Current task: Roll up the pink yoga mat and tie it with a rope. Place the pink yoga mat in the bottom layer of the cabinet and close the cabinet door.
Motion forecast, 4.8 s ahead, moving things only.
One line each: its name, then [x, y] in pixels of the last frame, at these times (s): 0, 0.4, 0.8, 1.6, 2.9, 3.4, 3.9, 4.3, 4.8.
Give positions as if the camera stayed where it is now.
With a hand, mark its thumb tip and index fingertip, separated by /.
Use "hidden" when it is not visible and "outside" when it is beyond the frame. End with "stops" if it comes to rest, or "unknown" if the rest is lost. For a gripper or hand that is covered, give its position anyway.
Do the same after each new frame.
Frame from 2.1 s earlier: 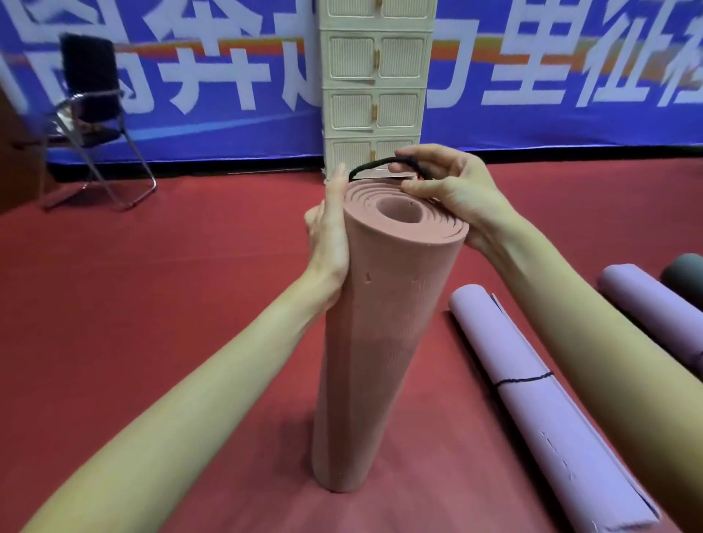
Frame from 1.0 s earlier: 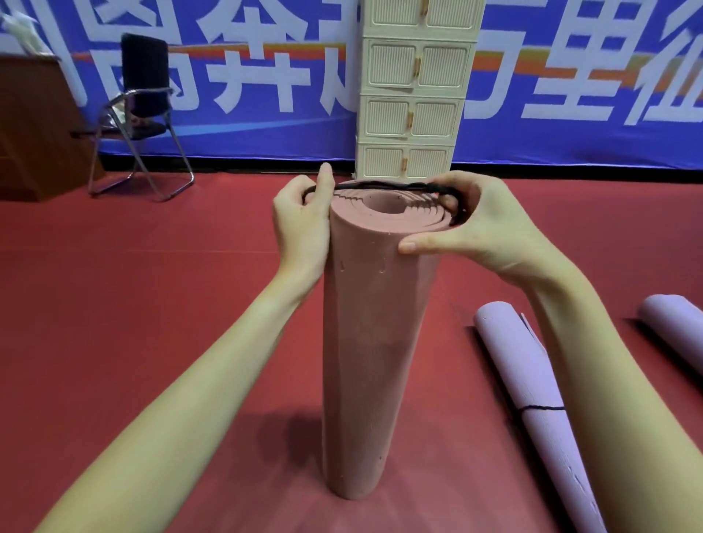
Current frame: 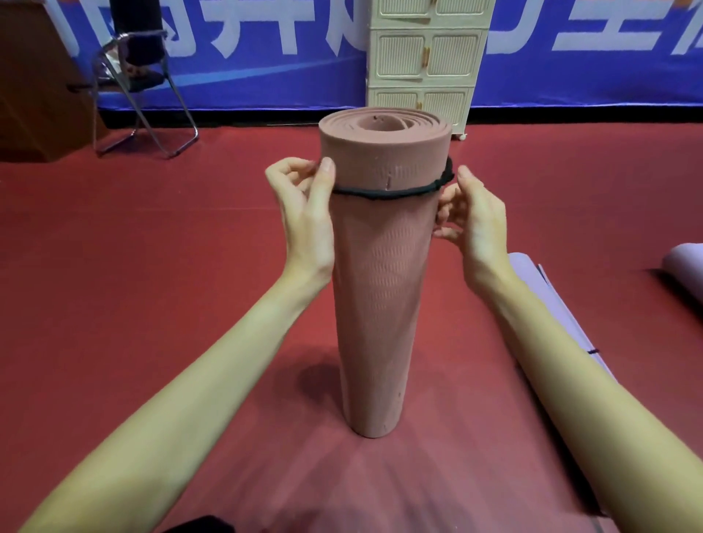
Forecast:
pink yoga mat: [380, 275] [380, 275] [380, 275] [380, 275] outside outside outside outside outside
black rope loop: [389, 193] [394, 202] [383, 293] [386, 317] hidden outside outside outside outside
left hand: [328, 157]/[321, 163] [316, 175]/[327, 194] [327, 276]/[317, 296] [295, 219]/[309, 215] unknown
right hand: [453, 169]/[444, 201] [453, 186]/[447, 197] [436, 277]/[436, 288] [418, 280]/[449, 191] unknown

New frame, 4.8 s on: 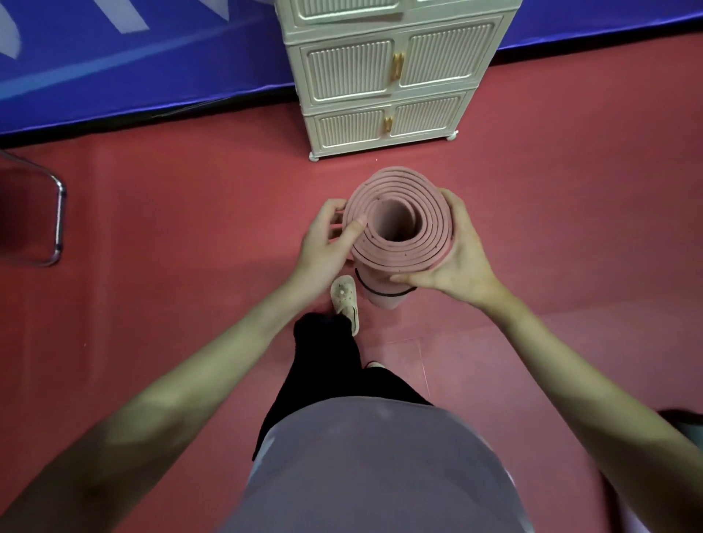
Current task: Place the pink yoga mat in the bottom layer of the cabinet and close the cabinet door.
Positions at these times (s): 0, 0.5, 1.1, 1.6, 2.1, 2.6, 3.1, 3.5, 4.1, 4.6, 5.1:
pink yoga mat: [394, 236] [430, 141] [449, 201] [435, 219] [436, 214] [427, 218] [424, 221] [425, 222] [424, 233] [424, 226] [425, 219]
black rope loop: [387, 295] [439, 170] [456, 209] [431, 207] [431, 205] [421, 213] [417, 213] [416, 212] [407, 218] [407, 213] [405, 201]
cream ribbed cabinet door, left-hinged: [349, 129] [349, 129] [349, 129] [349, 129] [351, 131] [349, 161] [320, 168] [343, 166] stops
cream ribbed cabinet door, right-hinged: [424, 115] [424, 115] [424, 115] [424, 115] [424, 115] [424, 115] [424, 115] [424, 115] [422, 119] [424, 138] [431, 150]
left hand: [363, 219]/[360, 213] [407, 103]/[405, 116] [424, 155]/[428, 161] [382, 141]/[383, 141] [390, 129]/[386, 132] [359, 184]/[355, 187] [324, 198]/[320, 206] [359, 169]/[362, 170] [395, 124]/[389, 117] [407, 145]/[402, 147] [421, 157]/[427, 157]
right hand: [391, 274]/[430, 191] [422, 120]/[444, 86] [427, 164]/[445, 144] [397, 168]/[412, 161] [399, 167]/[412, 162] [384, 180]/[397, 174] [378, 186]/[394, 177] [381, 185]/[396, 176] [400, 215]/[406, 192] [399, 208]/[408, 190] [398, 196]/[412, 181]

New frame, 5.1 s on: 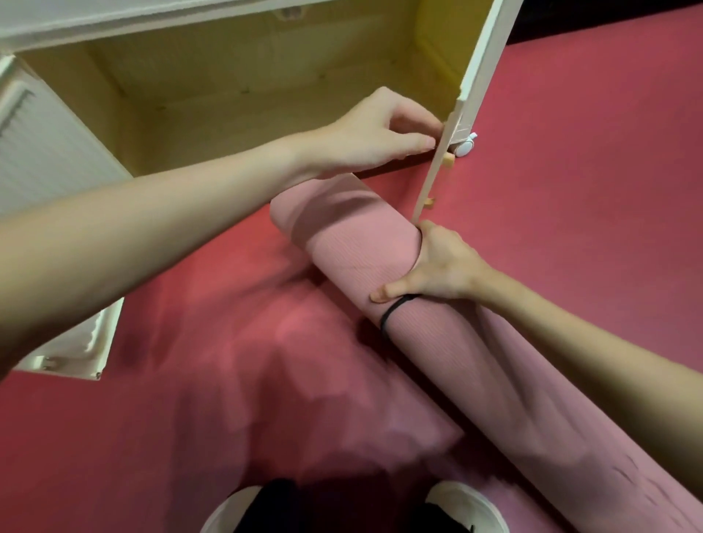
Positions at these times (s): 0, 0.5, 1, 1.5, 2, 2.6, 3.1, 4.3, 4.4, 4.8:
pink yoga mat: [467, 352] [512, 358] [563, 319] [496, 298] [388, 232] [312, 146] [298, 146] [264, 70] [266, 69] [270, 76]
black rope loop: [394, 307] [426, 280] [494, 204] [435, 181] [402, 117] [364, 72] [344, 83] [370, 47] [369, 48] [356, 54]
cream ribbed cabinet door, right-hinged: [461, 115] [440, 94] stops
left hand: [427, 144]/[451, 138] [315, 151]/[307, 136] [456, 295]/[441, 272] [507, 267]/[429, 245] [417, 199]/[382, 172] [355, 167]/[316, 115] [309, 214]/[272, 132] [204, 157]/[185, 66] [199, 147]/[186, 67] [202, 152]/[195, 78]
right hand: [368, 296]/[405, 241] [400, 271]/[453, 211] [485, 182]/[557, 168] [416, 163]/[477, 155] [419, 110]/[440, 135] [395, 171]/[360, 91] [380, 165]/[356, 94] [325, 127]/[285, 49] [322, 121]/[282, 46] [320, 129]/[289, 61]

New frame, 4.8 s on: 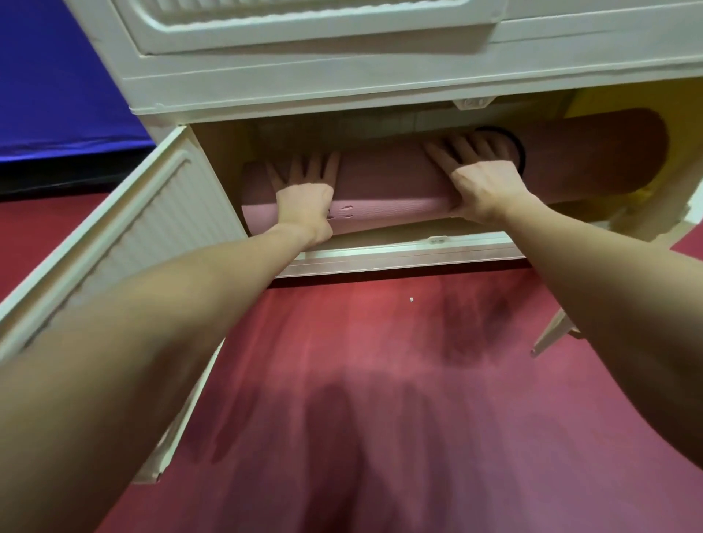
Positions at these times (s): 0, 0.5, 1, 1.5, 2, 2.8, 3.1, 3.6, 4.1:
pink yoga mat: [445, 176] [427, 187] [435, 187] [537, 205] stops
black rope loop: [516, 145] [497, 162] [501, 161] [535, 170] stops
cream ribbed cabinet door, left-hinged: [137, 242] [137, 242] [137, 242] [137, 242] [137, 242] [287, 291] [314, 250] [330, 217] [327, 203]
cream ribbed cabinet door, right-hinged: [654, 220] [654, 220] [654, 220] [654, 220] [696, 206] [700, 197] [646, 204] [614, 200] [582, 186]
left hand: [318, 224]/[332, 152] [318, 211]/[332, 154] [307, 211]/[337, 156] [339, 272]/[350, 221] [218, 287]/[202, 197] [314, 250]/[300, 257] [461, 337]/[382, 192] [438, 293]/[411, 279] [451, 218]/[446, 234]
right hand: [449, 215]/[432, 143] [494, 220]/[484, 175] [488, 214]/[488, 182] [518, 265]/[513, 237] [575, 268]/[566, 258] [687, 255]/outside [583, 287]/[695, 233] [568, 303]/[569, 304] [503, 242]/[502, 239]

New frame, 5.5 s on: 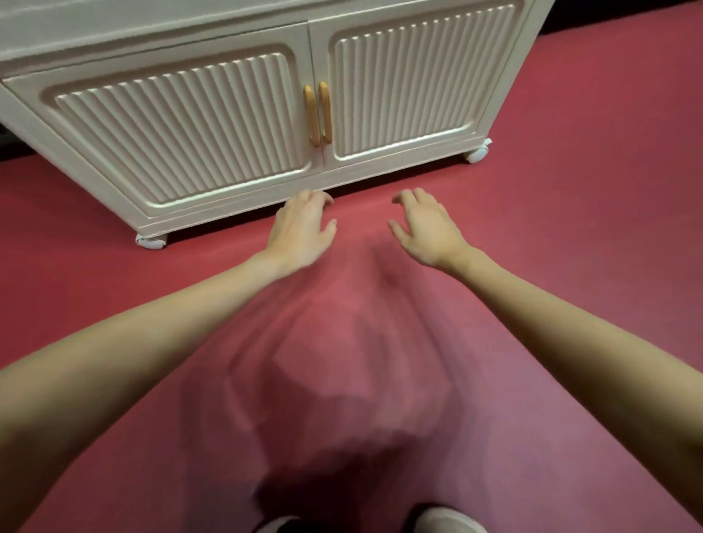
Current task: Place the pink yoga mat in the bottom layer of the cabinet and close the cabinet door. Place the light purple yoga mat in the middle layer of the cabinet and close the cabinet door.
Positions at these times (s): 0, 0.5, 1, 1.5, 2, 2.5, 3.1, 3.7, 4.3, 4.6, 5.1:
light purple yoga mat: hidden hidden hidden hidden hidden hidden hidden hidden outside [630, 363] [566, 246]
left hand: [332, 221]/[326, 205] [697, 357]/[693, 336] outside unknown
right hand: [391, 222]/[397, 202] outside outside unknown

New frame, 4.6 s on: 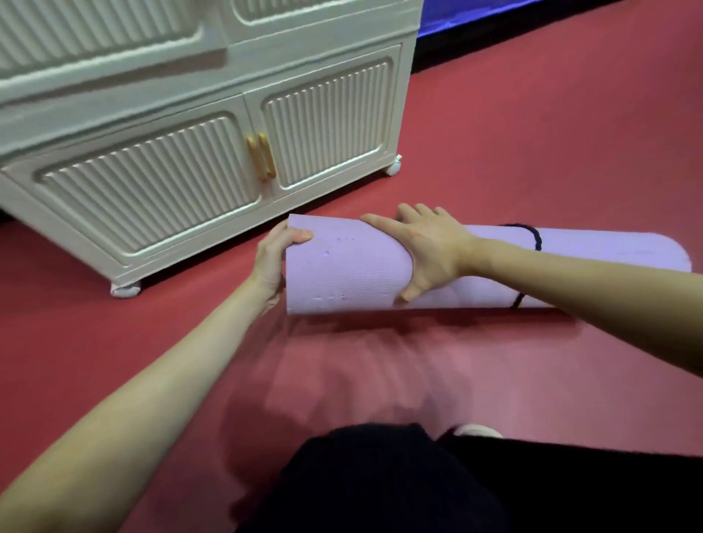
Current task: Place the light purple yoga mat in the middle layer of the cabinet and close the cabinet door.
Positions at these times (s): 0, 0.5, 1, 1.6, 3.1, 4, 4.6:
light purple yoga mat: [483, 267] [424, 205] [441, 185] [453, 206] [421, 205] [266, 155] [159, 141]
cream ribbed cabinet door, left-hinged: [93, 31] [93, 31] outside outside outside outside outside
left hand: [315, 238]/[315, 237] [246, 90]/[233, 89] outside outside outside [82, 174]/[21, 148] [208, 109]/[125, 136]
right hand: [398, 305]/[366, 216] [337, 219]/[322, 136] [347, 183]/[343, 97] [344, 203]/[336, 111] [263, 178]/[266, 66] [119, 48]/outside outside

